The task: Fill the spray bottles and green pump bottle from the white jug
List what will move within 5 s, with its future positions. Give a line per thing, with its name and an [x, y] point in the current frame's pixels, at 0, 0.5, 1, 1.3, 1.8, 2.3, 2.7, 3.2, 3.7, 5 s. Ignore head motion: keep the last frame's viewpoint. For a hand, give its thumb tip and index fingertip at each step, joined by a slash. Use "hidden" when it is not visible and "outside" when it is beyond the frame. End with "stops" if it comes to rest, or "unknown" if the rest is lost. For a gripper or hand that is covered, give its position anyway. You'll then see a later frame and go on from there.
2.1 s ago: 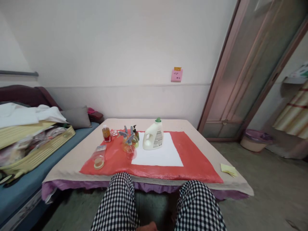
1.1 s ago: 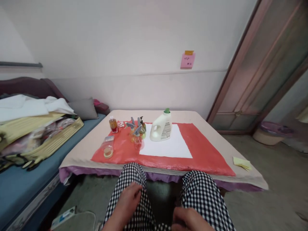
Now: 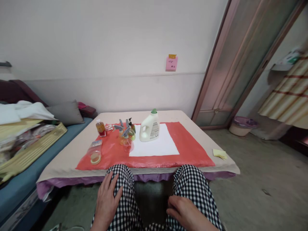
white jug with green spout: [150, 128] [150, 128] [150, 128] [150, 128] [150, 128] [150, 128] [150, 128] [152, 126] [157, 131] [155, 126]
left hand: [120, 185]/[118, 175] [123, 180]/[121, 172] [127, 160]/[127, 161] [128, 162]/[129, 165] [125, 142]/[124, 144] [136, 142]/[134, 145] [141, 142]/[140, 145] [129, 140]/[129, 143] [127, 142]/[125, 143] unknown
right hand: [170, 211]/[169, 213] [170, 207]/[167, 207] [167, 157]/[169, 161] [159, 152]/[160, 156] [157, 154]/[158, 157] [153, 154]/[154, 158] [148, 141]/[147, 138] [140, 127]/[141, 128] [154, 132]/[158, 132] [155, 137]/[157, 147]

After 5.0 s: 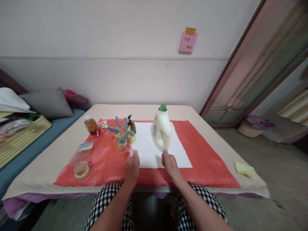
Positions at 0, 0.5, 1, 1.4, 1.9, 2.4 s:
gray spray head with tube: [123, 138] [123, 138] [123, 138] [122, 139] [126, 139] [155, 149]
right hand: [164, 149]/[165, 164] [164, 147]/[165, 163] [165, 147]/[165, 163] [161, 148]/[163, 162] [149, 159]/[145, 156] [152, 155]/[150, 153]

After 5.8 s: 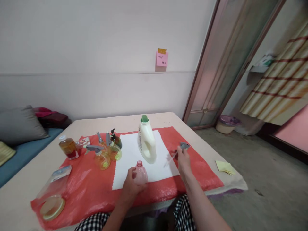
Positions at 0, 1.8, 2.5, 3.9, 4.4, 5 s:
white jug with green spout: [147, 140] [154, 144] [165, 157] [153, 165] [153, 163] [151, 162]
pink translucent spray bottle: [140, 175] hidden [125, 169] [120, 170] stops
gray spray head with tube: [183, 148] hidden hidden [143, 151] stops
right hand: [178, 145]/[177, 150] [154, 150]/[156, 146] [169, 156]/[170, 151] [157, 169]/[164, 166] [157, 168]/[163, 165] [152, 169]/[161, 161]

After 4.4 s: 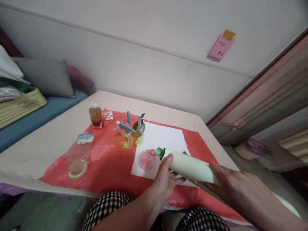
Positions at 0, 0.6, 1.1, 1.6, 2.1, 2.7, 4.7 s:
right hand: [202, 180]/[209, 178] [200, 180]/[208, 174] stops

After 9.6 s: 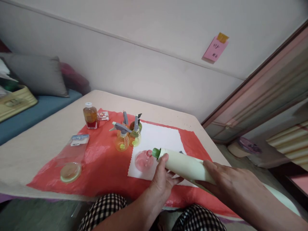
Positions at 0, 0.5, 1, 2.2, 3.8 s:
white jug with green spout: [199, 171] [198, 171] [199, 172] [199, 172] [196, 155]
left hand: [165, 155]/[173, 156] [165, 155]/[173, 156] [165, 154]/[174, 156] [165, 154]/[173, 156] [177, 160]/[175, 157]
right hand: [201, 174]/[204, 173] [200, 175]/[203, 173] [199, 176]/[206, 176] [197, 175]/[204, 174] [203, 155]/[210, 162]

